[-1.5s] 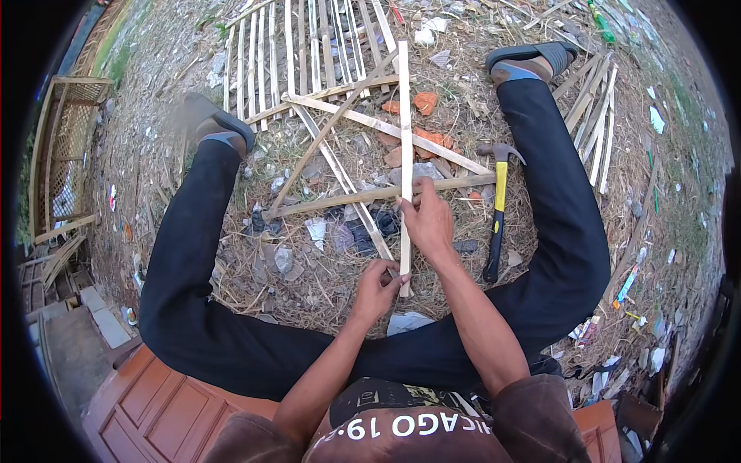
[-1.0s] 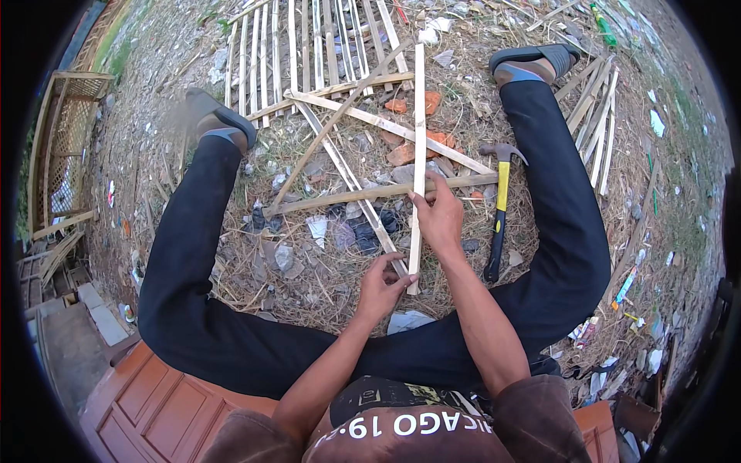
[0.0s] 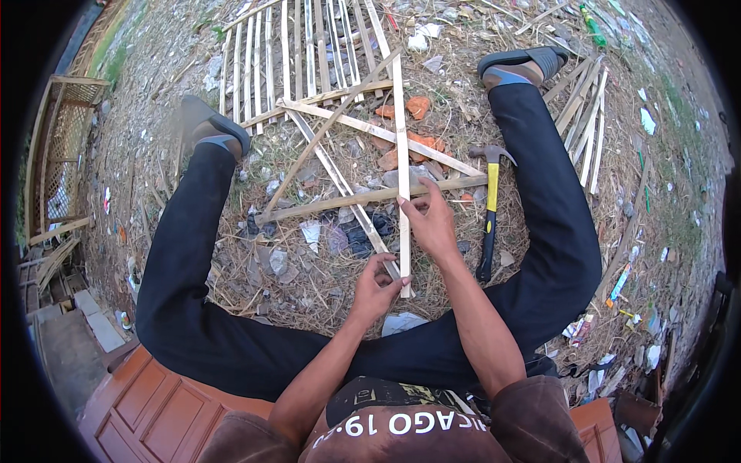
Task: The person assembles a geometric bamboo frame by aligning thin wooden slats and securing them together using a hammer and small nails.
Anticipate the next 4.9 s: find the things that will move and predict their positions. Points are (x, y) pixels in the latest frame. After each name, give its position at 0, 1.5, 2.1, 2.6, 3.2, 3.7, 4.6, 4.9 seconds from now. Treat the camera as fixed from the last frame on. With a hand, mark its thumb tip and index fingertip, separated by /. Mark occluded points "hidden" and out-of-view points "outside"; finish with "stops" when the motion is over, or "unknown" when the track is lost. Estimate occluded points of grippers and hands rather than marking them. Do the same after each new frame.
star-shaped bamboo slat frame: (365, 162) (352, 67) (367, 75) (368, 73) (391, 84) (395, 89) (401, 94) (401, 94)
left hand: (409, 281)/(395, 259) (408, 177)/(389, 155) (415, 173)/(398, 156) (408, 162)/(393, 138) (403, 161)/(402, 140) (407, 165)/(407, 145) (402, 163)/(403, 145) (374, 161)/(375, 144)
right hand: (402, 201)/(422, 181) (436, 96)/(435, 55) (440, 138)/(443, 115) (457, 218)/(461, 184) (480, 233)/(487, 208) (460, 242)/(470, 210) (514, 242)/(529, 217) (600, 282)/(602, 274)

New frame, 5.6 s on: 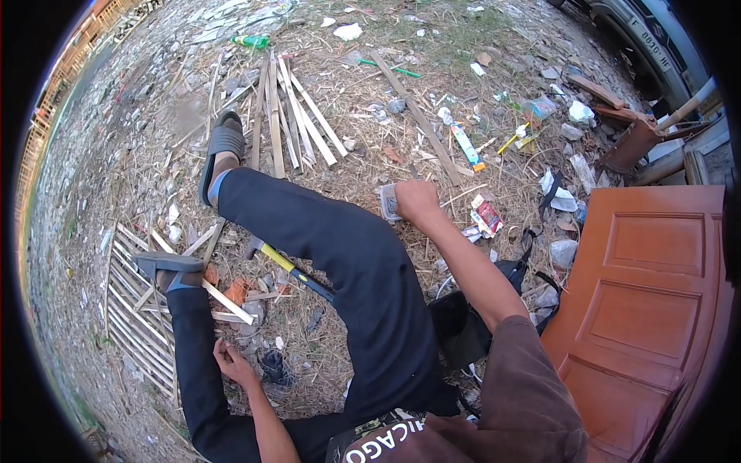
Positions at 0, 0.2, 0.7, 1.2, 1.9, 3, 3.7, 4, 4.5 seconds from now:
claw hammer with yellow and black handle: (289, 267) (289, 267) (289, 267) (289, 267) (282, 266) (273, 211) (269, 335) (274, 340) (275, 340)
small nail: hidden hidden (267, 295) (231, 290) (249, 305) (253, 305) stops
left hand: (227, 345)/(222, 338) (228, 341)/(224, 335) (260, 295)/(256, 274) (228, 293)/(231, 289) (248, 310)/(245, 307) (252, 309)/(248, 306) stops
right hand: (402, 204)/(406, 199) (405, 201)/(408, 195) (272, 299)/(275, 294) (355, 190)/(351, 179) (325, 265)/(325, 254) (334, 238)/(344, 230) (313, 352)/(313, 339) stops

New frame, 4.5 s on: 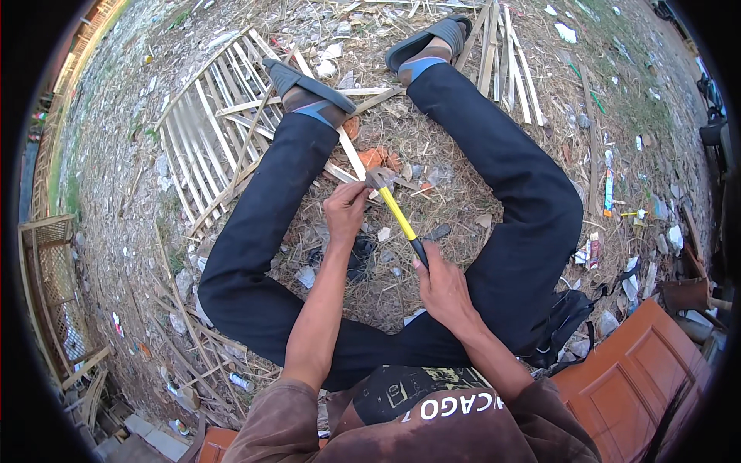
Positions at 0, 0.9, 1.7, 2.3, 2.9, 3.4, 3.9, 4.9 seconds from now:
claw hammer with yellow and black handle: (408, 230) (403, 227) (422, 219) (410, 228) (426, 203) (447, 179) (447, 188) (447, 188)
left hand: (368, 190)/(365, 183) (370, 190)/(366, 184) (371, 190)/(366, 185) (370, 191)/(365, 185) (366, 187)/(361, 184) (338, 203)/(332, 199) (362, 217)/(342, 197) (359, 226)/(342, 206)
right hand: (418, 264)/(425, 248) (417, 258)/(422, 238) (427, 249)/(433, 238) (418, 258)/(425, 244) (427, 237)/(435, 225) (452, 216)/(465, 189) (390, 209)/(393, 175) (389, 207)/(393, 176)

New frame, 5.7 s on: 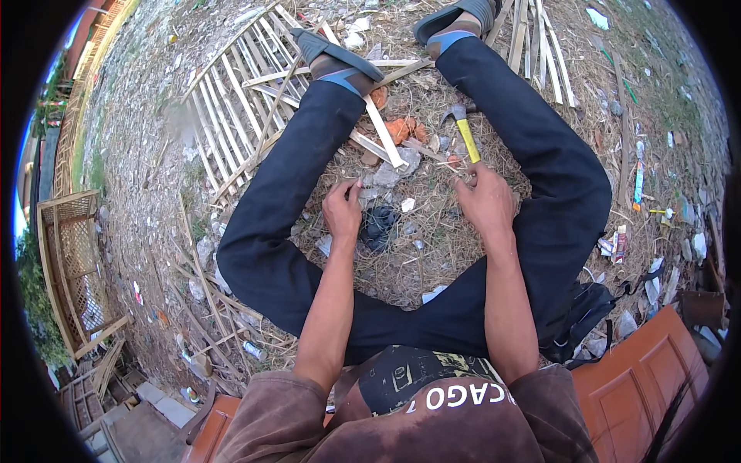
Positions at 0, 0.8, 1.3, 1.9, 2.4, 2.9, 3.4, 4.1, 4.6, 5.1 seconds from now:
claw hammer with yellow and black handle: (475, 159) (475, 160) (475, 160) (472, 153) (460, 169) (459, 184) (435, 196) (428, 193) (434, 183) (426, 195)
small nail: (360, 181) (405, 179) (401, 180) (393, 147) (395, 148) (397, 148) (398, 153) stops
left hand: (357, 184)/(353, 181) (403, 193)/(395, 172) (399, 184)/(398, 175) (391, 155)/(387, 143) (392, 156)/(388, 145) (395, 156)/(391, 145) (395, 158)/(388, 153) stops
right hand: (460, 183)/(470, 172) (407, 185)/(409, 177) (442, 197)/(451, 177) (470, 183)/(486, 172) (461, 199)/(469, 202) (458, 213)/(466, 216) (441, 225)/(447, 217) (434, 218)/(443, 211) (436, 214)/(445, 211) (433, 220)/(442, 215)

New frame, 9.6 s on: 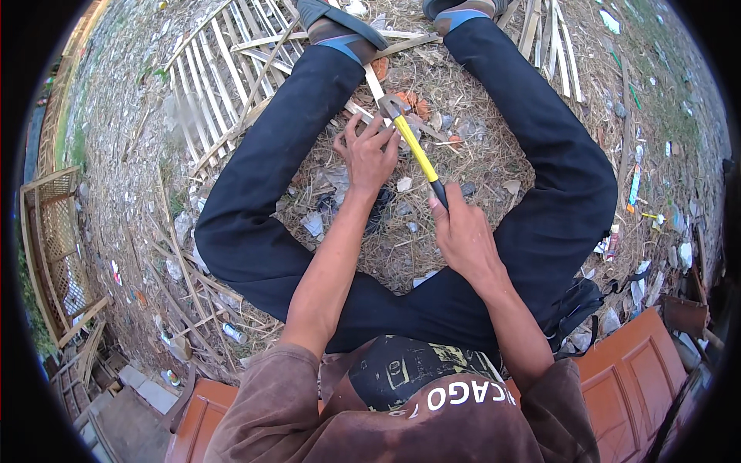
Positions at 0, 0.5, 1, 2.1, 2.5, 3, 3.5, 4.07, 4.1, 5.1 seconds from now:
claw hammer with yellow and black handle: (431, 174) (428, 173) (443, 170) (438, 184) (435, 182) (432, 181) (433, 164) (437, 177) (436, 180) (453, 190)
left hand: (396, 135)/(393, 130) (394, 136)/(392, 129) (402, 158)/(385, 117) (399, 156)/(388, 117) (399, 158)/(388, 118) (397, 159)/(391, 116) (399, 155)/(391, 115) (397, 155)/(390, 115) (397, 156)/(391, 115) (400, 141)/(391, 117)
right hand: (435, 201)/(447, 201) (428, 202)/(442, 204) (439, 197)/(452, 202) (439, 207)/(450, 211) (437, 205)/(449, 211) (434, 200)/(447, 203) (434, 194)/(447, 197) (436, 197)/(448, 201) (435, 199)/(447, 202) (447, 213)/(453, 220)

